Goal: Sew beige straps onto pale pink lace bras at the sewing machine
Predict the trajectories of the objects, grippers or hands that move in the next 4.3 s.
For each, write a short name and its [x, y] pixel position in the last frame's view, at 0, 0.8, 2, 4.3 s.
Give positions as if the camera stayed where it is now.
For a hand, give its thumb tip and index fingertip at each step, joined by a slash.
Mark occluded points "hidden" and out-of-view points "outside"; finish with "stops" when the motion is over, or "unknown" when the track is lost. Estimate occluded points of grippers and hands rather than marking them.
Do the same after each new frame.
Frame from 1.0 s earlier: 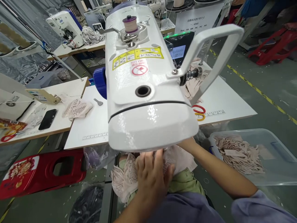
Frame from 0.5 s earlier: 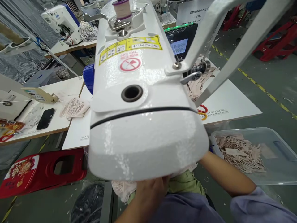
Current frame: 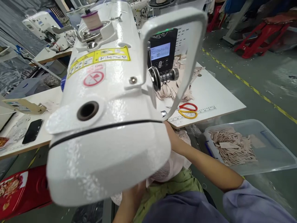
pale pink lace bra: [168, 167] [165, 162] [158, 193] hidden
left hand: [144, 165]/[134, 150] [154, 157]/[141, 152] [57, 162]/[57, 178] unknown
right hand: [146, 129]/[146, 130] [156, 131]/[156, 132] [185, 184]/[189, 190] unknown

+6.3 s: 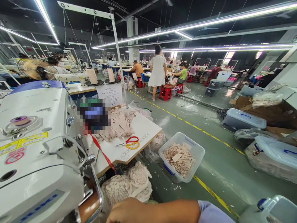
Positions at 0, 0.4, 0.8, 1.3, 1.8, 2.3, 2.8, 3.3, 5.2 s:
pale pink lace bra: hidden outside outside outside outside outside [93, 217] [95, 215] [115, 205]
right hand: outside outside outside/[113, 220] outside outside outside [93, 203]/[98, 203] [94, 198]/[94, 202] unknown

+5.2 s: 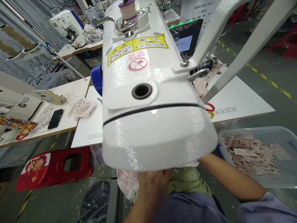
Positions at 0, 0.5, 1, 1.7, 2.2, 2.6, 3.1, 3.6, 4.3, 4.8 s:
pale pink lace bra: [186, 165] [178, 162] [169, 158] [191, 187] [173, 180] [168, 174] [165, 170] [162, 167] [157, 168] [154, 168]
red and yellow scissors: [210, 110] [210, 110] [210, 110] [210, 110] [210, 110] [210, 110] [205, 109] [218, 172] [194, 188] [173, 184]
left hand: [165, 158]/[164, 142] [164, 160]/[159, 143] [163, 161]/[150, 145] [179, 194]/[185, 180] [172, 175]/[169, 184] [169, 173]/[168, 184] unknown

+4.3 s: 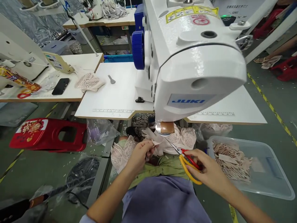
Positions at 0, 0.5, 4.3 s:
red and yellow scissors: [187, 161] [170, 156] [217, 97]
left hand: [156, 142]/[154, 149] [157, 141]/[153, 149] [160, 142]/[161, 127]
right hand: [186, 164]/[181, 155] [171, 160]/[167, 150] [174, 111]/[170, 110]

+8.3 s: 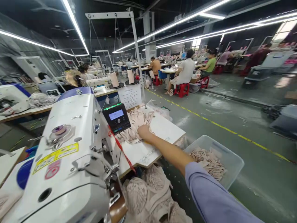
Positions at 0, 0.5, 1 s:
pale pink lace bra: [160, 208] [157, 215] outside

